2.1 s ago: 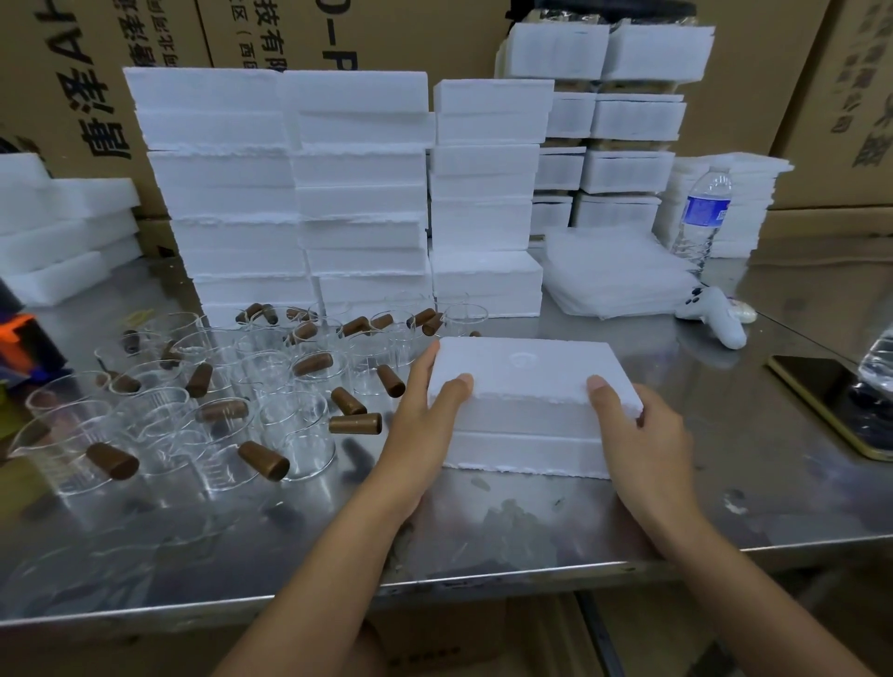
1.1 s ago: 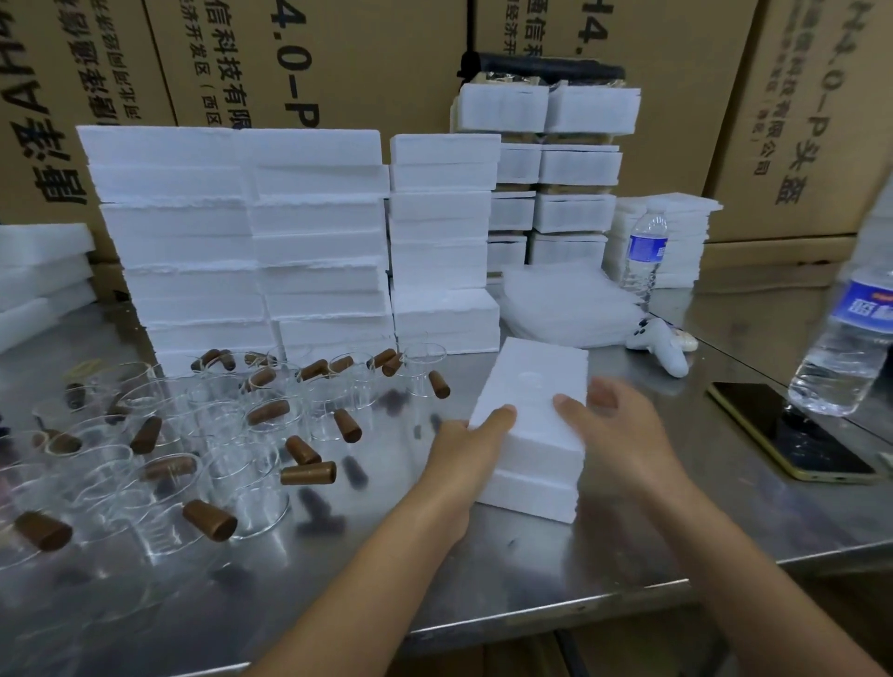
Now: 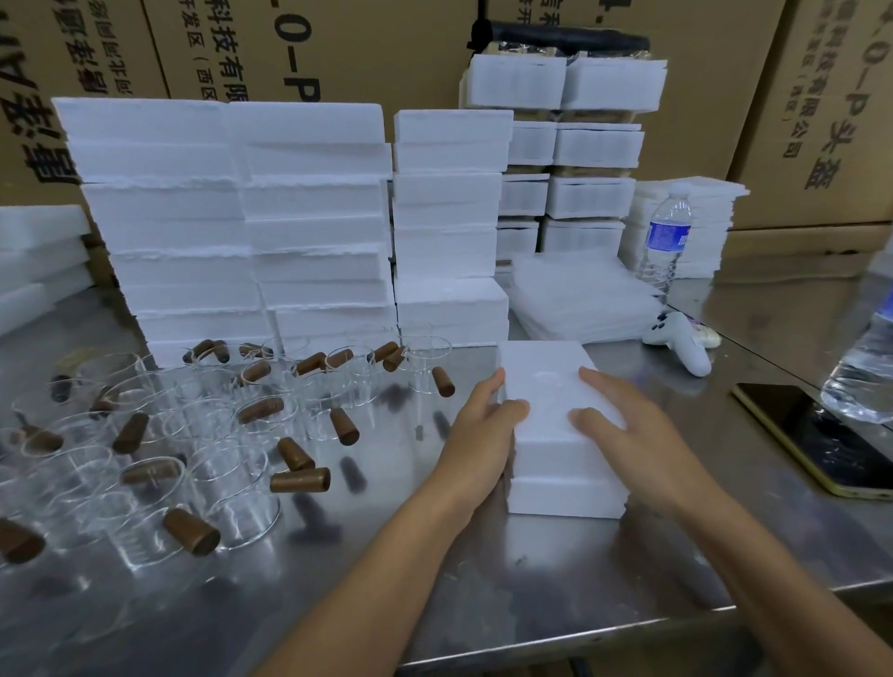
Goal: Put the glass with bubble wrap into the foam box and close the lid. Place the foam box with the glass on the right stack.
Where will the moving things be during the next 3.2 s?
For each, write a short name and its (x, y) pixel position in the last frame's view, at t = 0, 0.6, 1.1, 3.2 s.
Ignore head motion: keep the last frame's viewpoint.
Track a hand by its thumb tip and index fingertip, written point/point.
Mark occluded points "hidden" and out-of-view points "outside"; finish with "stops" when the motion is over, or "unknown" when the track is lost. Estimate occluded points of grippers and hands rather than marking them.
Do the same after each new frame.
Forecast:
closed white foam box: (558, 426) (559, 419) (591, 381) (703, 361)
left hand: (519, 403)/(508, 368) (510, 392)/(516, 357) (427, 391)/(442, 388) unknown
right hand: (568, 408)/(574, 363) (507, 483)/(552, 384) (572, 417)/(611, 361) unknown

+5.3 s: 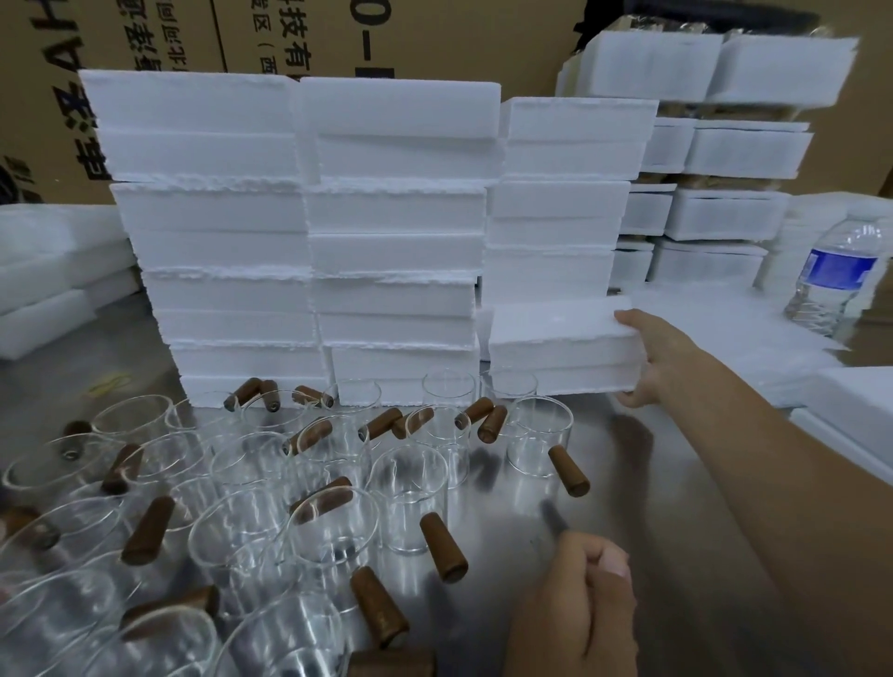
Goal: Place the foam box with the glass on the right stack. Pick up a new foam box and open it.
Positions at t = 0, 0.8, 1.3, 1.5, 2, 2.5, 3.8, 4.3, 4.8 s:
white foam box half: hidden (747, 458) (817, 559) (806, 552) (828, 536) (852, 504) (628, 608) (619, 614) (596, 603)
white foam box half: hidden (767, 555) outside outside outside outside outside stops

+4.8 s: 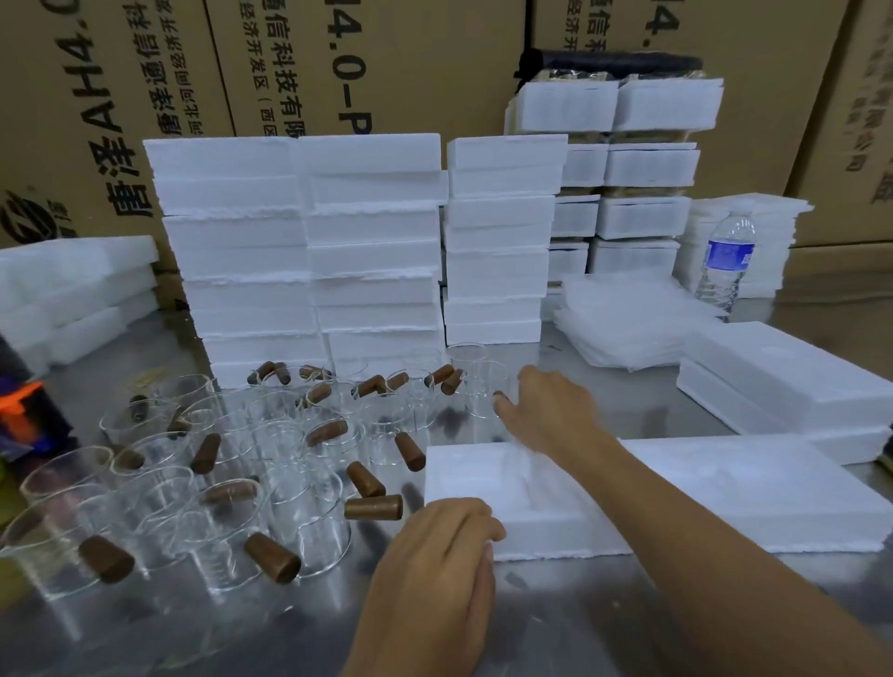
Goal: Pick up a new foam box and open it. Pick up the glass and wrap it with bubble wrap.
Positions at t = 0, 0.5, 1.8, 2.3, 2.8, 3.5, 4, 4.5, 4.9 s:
glass cup with wooden handle: (487, 387) (508, 351) (473, 372) (471, 369) (439, 345) (372, 289) (501, 357) (596, 379) (639, 349)
clear bubble wrap bag: hidden hidden (632, 296) (618, 298) (551, 287) (517, 409) (455, 454) (455, 454) (435, 458)
left hand: (482, 540)/(503, 541) (483, 522)/(502, 504) (488, 390)/(474, 359) (490, 380)/(465, 358) (439, 339)/(442, 328) (353, 292)/(377, 267) (527, 351)/(490, 328) (633, 405)/(573, 371) (568, 457)/(533, 447)
right hand: (500, 387)/(521, 395) (539, 344)/(536, 376) (611, 316)/(624, 307) (632, 286)/(627, 294) (590, 286)/(588, 292) (581, 404)/(598, 398) (642, 369)/(635, 325) (630, 404)/(626, 427) (656, 379)/(642, 398)

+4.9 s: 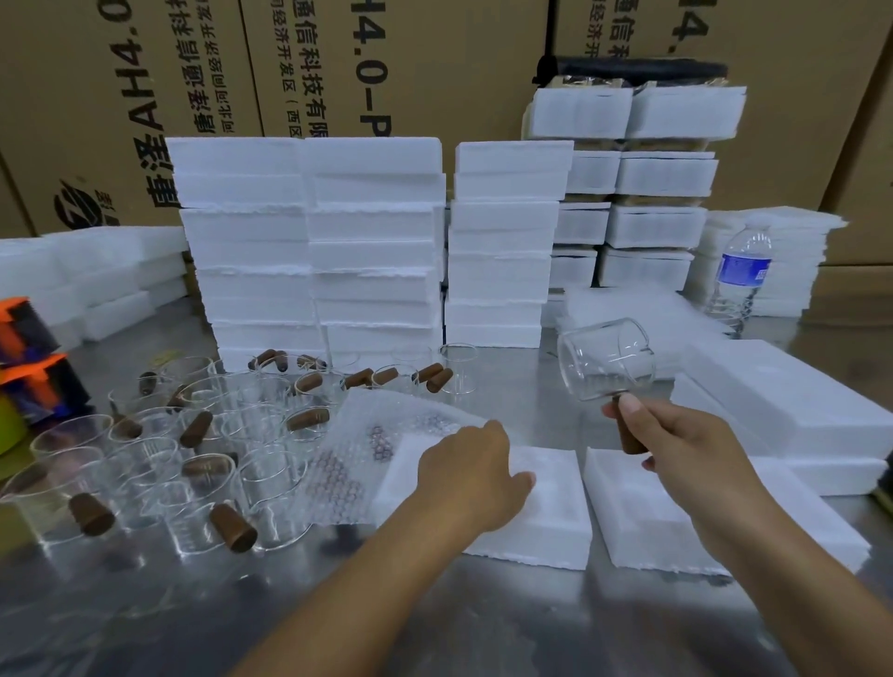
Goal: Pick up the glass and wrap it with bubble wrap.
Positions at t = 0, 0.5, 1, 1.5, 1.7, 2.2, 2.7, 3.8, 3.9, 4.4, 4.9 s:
glass cup with wooden handle: (604, 359) (591, 359) (578, 368) (580, 377) (566, 403) (533, 461) (498, 413) (460, 390) (444, 381) (423, 380) (451, 392)
clear bubble wrap bag: (384, 449) (391, 447) (413, 446) (466, 434) (481, 428) (474, 491) (472, 397) (530, 381) (518, 353) (476, 330) (465, 336)
left hand: (532, 462)/(500, 450) (505, 477)/(489, 474) (489, 444)/(490, 434) (482, 398)/(488, 384) (486, 368)/(484, 360) (537, 401)/(522, 388) (498, 332)/(479, 305) (456, 353)/(486, 344) (443, 343)/(468, 335) (413, 357)/(453, 335) (455, 386)/(433, 347)
right hand: (620, 389)/(602, 408) (605, 392)/(585, 411) (595, 398)/(573, 416) (602, 403)/(580, 443) (600, 422)/(607, 463) (546, 443)/(588, 467) (532, 430)/(519, 429) (552, 389)/(540, 392) (685, 287)/(667, 279) (546, 337)/(528, 360) (544, 295)/(511, 314)

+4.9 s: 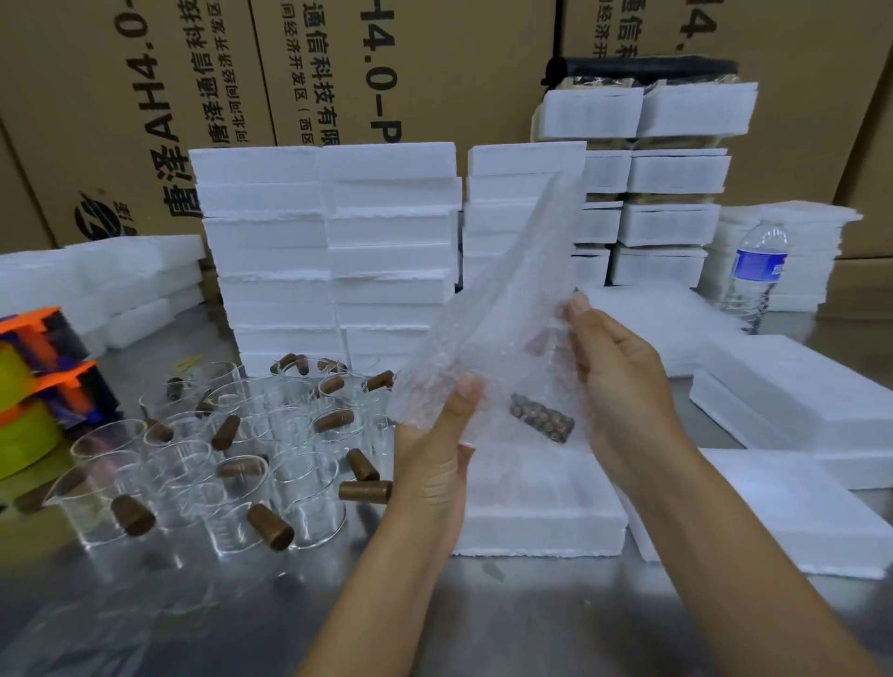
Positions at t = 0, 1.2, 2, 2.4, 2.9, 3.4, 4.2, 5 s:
glass cup with wooden handle: (481, 391) (473, 373) (491, 407) (466, 393) (468, 398) (476, 403) (465, 405) (476, 432)
clear bubble wrap bag: (505, 335) (494, 335) (500, 372) (475, 372) (472, 385) (485, 396) (477, 405) (484, 432)
left hand: (491, 384)/(458, 348) (489, 392)/(484, 344) (515, 428)/(497, 362) (500, 407)/(476, 382) (513, 429)/(474, 340) (514, 427)/(486, 380) (498, 425)/(461, 367) (509, 471)/(477, 382)
right hand: (571, 294)/(538, 313) (545, 345)/(513, 357) (515, 374)/(478, 366) (553, 357)/(533, 325) (506, 372)/(468, 388) (551, 359)/(522, 339) (561, 356)/(527, 356) (500, 426)/(508, 429)

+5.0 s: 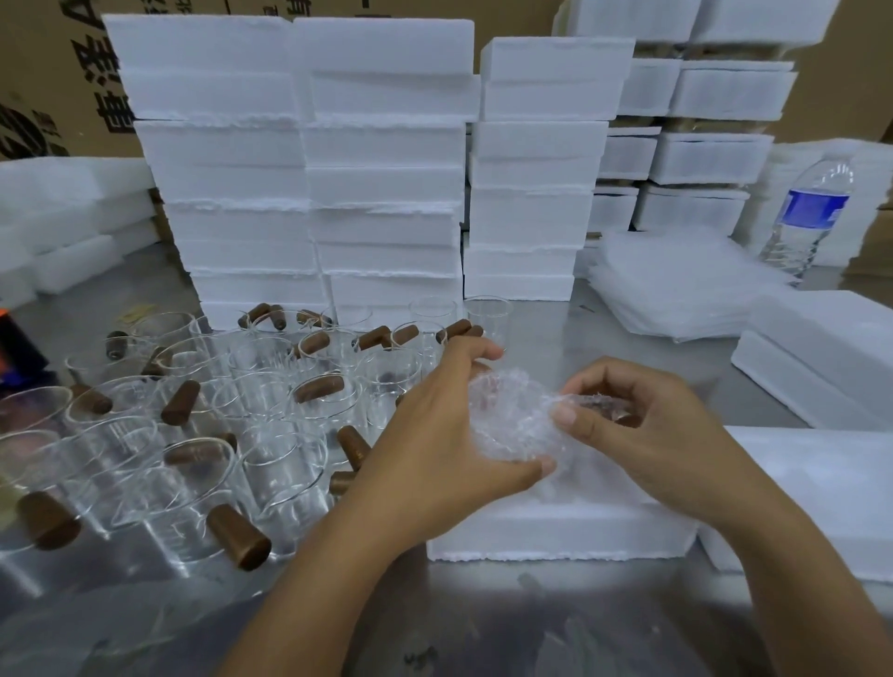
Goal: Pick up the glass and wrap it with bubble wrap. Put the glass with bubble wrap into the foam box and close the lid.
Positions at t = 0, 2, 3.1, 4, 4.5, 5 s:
white foam box half: (561, 503) (561, 503) (561, 503) (570, 519) (654, 461) outside
white foam box half: (809, 496) outside (622, 430) (588, 447) (688, 384) outside
glass cup with wooden handle: (516, 416) (522, 450) hidden hidden hidden hidden
clear bubble wrap bag: (527, 416) (535, 450) hidden hidden hidden hidden
left hand: (566, 471)/(517, 348) (513, 464)/(521, 441) (492, 422)/(506, 399) (451, 426)/(484, 412) (536, 373)/(540, 353) (540, 488)/(561, 478)
right hand: (556, 411)/(556, 410) outside (637, 377)/(623, 360) (697, 402)/(673, 399) (837, 401)/(762, 385) outside

